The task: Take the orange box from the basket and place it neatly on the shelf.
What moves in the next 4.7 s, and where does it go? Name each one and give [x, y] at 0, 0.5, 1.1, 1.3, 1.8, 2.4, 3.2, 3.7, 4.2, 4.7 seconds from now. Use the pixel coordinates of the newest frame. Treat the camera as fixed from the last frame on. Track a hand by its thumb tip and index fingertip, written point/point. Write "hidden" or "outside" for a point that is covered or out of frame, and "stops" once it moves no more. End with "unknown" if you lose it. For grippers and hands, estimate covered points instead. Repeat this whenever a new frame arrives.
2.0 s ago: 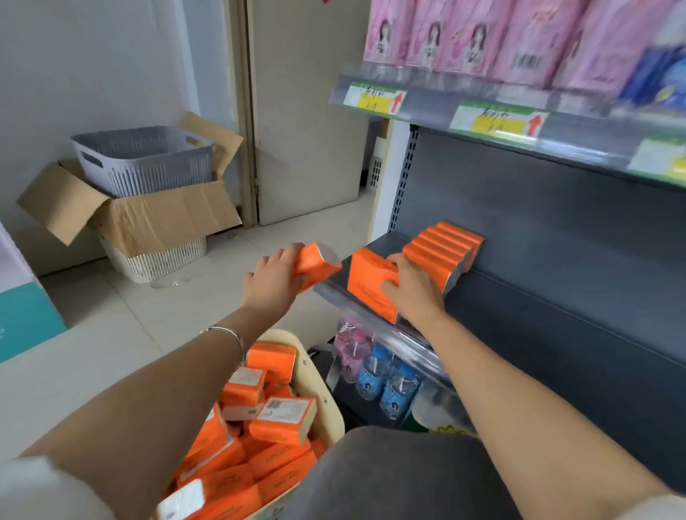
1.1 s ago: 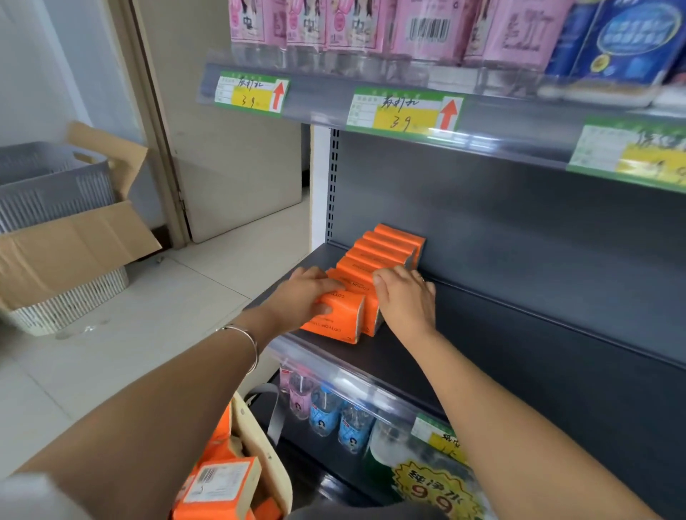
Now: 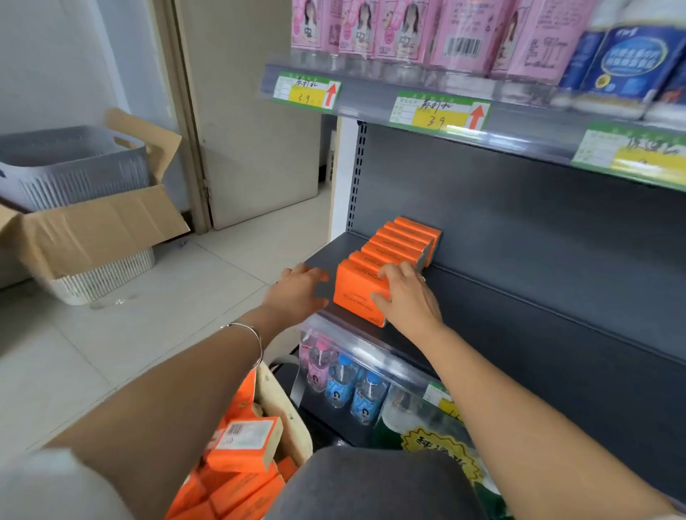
orange tissue pack: [244, 443] [244, 443] [226, 451] [243, 443] [230, 436] [228, 390] [333, 296] [342, 300] [345, 302] [349, 305]
orange tissue pack: hidden hidden [144, 473] [144, 476] [152, 469] [169, 406] [255, 317] [291, 313] [332, 317] [408, 319]
left hand: [325, 299]/[325, 272] [192, 394]/[198, 381] [162, 488]/[150, 431] [170, 508]/[156, 433] [142, 484]/[156, 438] [139, 421]/[147, 399] [236, 321]/[248, 293] [279, 313]/[288, 286] [330, 319]/[335, 287] [410, 301]/[404, 283]
right hand: [372, 291]/[380, 272] [256, 391]/[259, 370] [227, 476]/[232, 445] [229, 491]/[228, 437] [245, 452]/[226, 424] [244, 397]/[243, 375] [347, 297]/[345, 269] [360, 291]/[344, 275] [374, 305]/[369, 268] [429, 317]/[436, 291]

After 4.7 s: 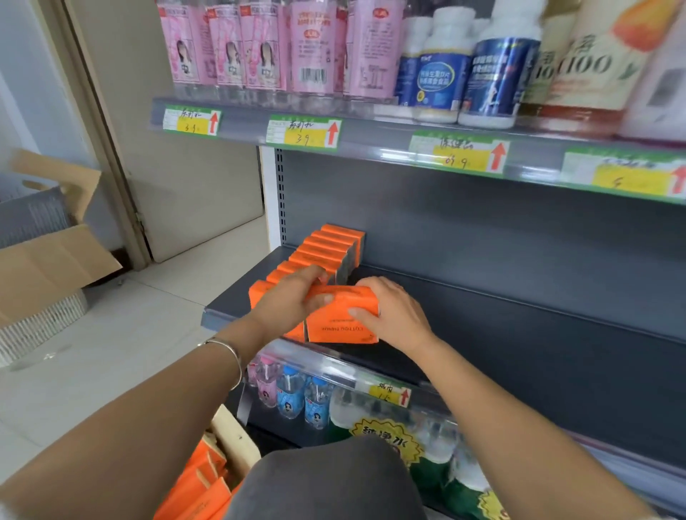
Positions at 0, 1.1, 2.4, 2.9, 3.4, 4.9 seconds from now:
orange tissue pack: [343, 314] [383, 257] [392, 249] stops
orange tissue pack: [186, 410] [186, 410] [186, 410] [186, 410] [176, 411] [296, 239]
orange tissue pack: [148, 452] [148, 452] [148, 452] [148, 452] [150, 457] [233, 264]
left hand: [330, 296]/[325, 280] [339, 271]/[335, 246] [153, 355]/[161, 341] [108, 447]/[124, 425] [123, 459]/[151, 427] [216, 281]/[215, 254]
right hand: [350, 307]/[356, 284] [400, 262]/[405, 242] [213, 344]/[210, 329] [157, 403]/[157, 394] [181, 405]/[172, 389] [303, 242]/[312, 219]

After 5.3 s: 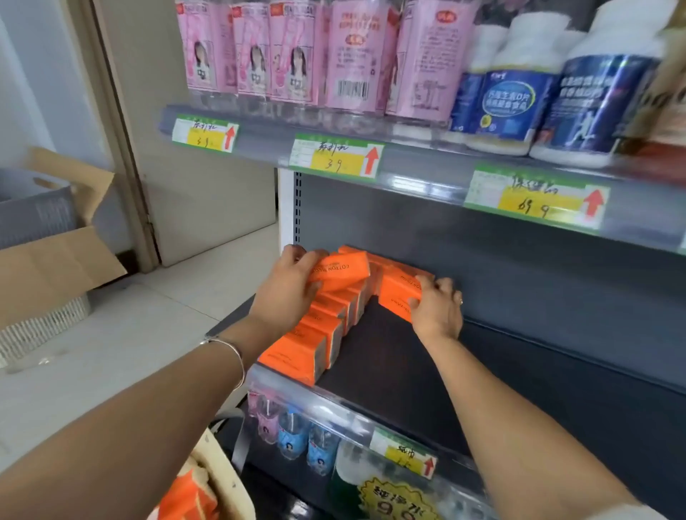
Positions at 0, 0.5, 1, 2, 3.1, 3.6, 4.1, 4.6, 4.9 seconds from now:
orange tissue pack: [338, 272] [354, 265] [368, 273] [399, 299] stops
orange tissue pack: [137, 511] [137, 511] [137, 511] [137, 511] [137, 511] [132, 499] [129, 492] [124, 497] [141, 490]
orange tissue pack: hidden hidden hidden hidden [55, 511] [60, 500] [70, 491] [56, 497] [76, 488]
left hand: [318, 280]/[324, 250] [341, 264]/[344, 239] [362, 264]/[366, 244] [313, 304]/[314, 286] outside/[46, 483] [62, 494]/[50, 470] [72, 490]/[60, 453] [53, 483]/[42, 454] [70, 477]/[60, 447]
right hand: [414, 297]/[419, 273] [403, 289]/[404, 272] [371, 270]/[376, 244] [356, 296]/[352, 276] [147, 482]/[141, 463] [149, 500]/[147, 480] [108, 518]/[111, 484] outside/[89, 508] [128, 506]/[110, 491]

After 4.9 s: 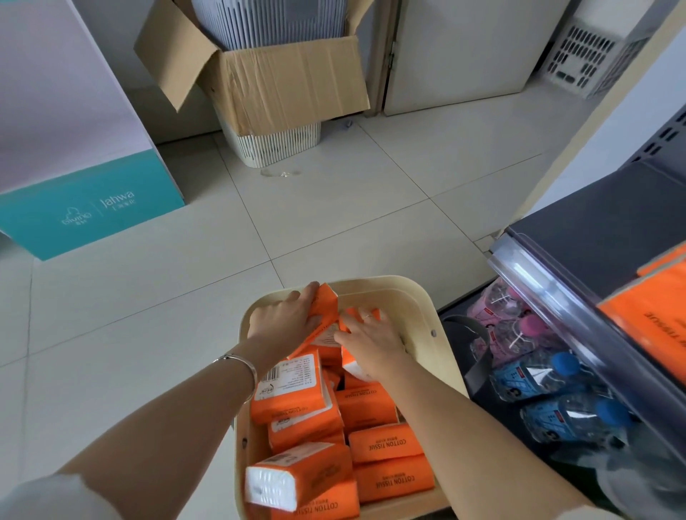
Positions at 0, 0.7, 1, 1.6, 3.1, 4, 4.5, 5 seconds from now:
orange tissue pack: [360, 343] [413, 317] [489, 237] outside outside stops
orange tissue pack: [317, 313] [358, 284] [416, 203] outside outside outside stops
left hand: [320, 306]/[315, 273] [363, 295]/[353, 248] [418, 230]/[401, 191] outside outside outside [669, 273]/[634, 214] outside
right hand: [353, 355]/[339, 331] [432, 327]/[434, 299] [516, 267]/[547, 224] outside outside outside outside outside

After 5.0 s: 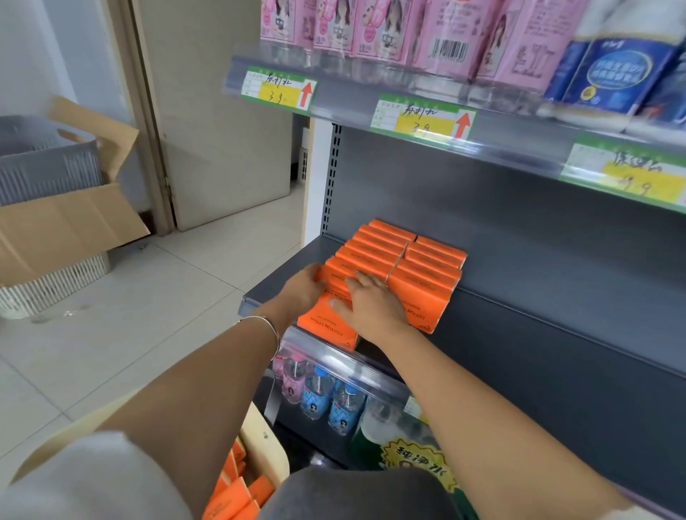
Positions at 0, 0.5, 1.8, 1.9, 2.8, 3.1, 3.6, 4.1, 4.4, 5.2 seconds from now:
orange tissue pack: [196, 472] [196, 472] [187, 466] [189, 466] [189, 398] [231, 323] [415, 318] [403, 310] [408, 315] [408, 315]
orange tissue pack: hidden hidden [117, 483] [109, 487] [121, 371] [164, 302] [312, 258] [361, 265] [394, 282] [400, 328]
left hand: [322, 281]/[320, 268] [269, 298]/[274, 294] [126, 484]/[121, 467] [124, 472]/[120, 450] [115, 383]/[109, 353] [150, 318]/[144, 288] [301, 271]/[298, 235] [346, 271]/[351, 235] [376, 285]/[385, 251] [359, 317]/[365, 284]
right hand: [330, 297]/[347, 271] [302, 303]/[305, 296] [192, 474]/[192, 467] [196, 474]/[198, 470] [206, 391]/[208, 372] [245, 317]/[251, 292] [427, 307]/[428, 279] [410, 323]/[408, 299] [402, 295]/[416, 248] [403, 344]/[413, 315]

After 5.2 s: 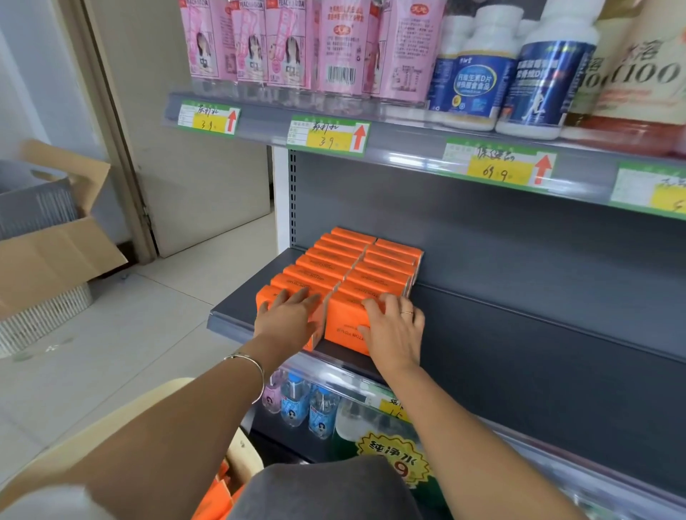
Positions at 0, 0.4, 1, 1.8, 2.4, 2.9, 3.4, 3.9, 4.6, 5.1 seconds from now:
orange tissue pack: outside outside outside outside [159, 454] [271, 368] [340, 330] [344, 346] stops
orange tissue pack: outside outside outside outside [94, 454] [200, 365] [283, 328] [304, 321] [451, 301] [448, 277]
left hand: [315, 317]/[321, 287] [293, 323]/[297, 294] [117, 480]/[129, 468] outside/[130, 512] [109, 456]/[106, 431] [208, 352]/[190, 330] [281, 321]/[274, 290] [311, 313]/[303, 279] [383, 293]/[379, 267] [409, 274]/[406, 251]
right hand: [360, 339]/[367, 311] [317, 326]/[315, 313] [178, 455]/[175, 447] [208, 518]/[206, 513] [183, 443]/[174, 424] [275, 360]/[273, 325] [348, 334]/[345, 304] [347, 307]/[353, 279] [460, 299]/[473, 284] [458, 282]/[466, 268]

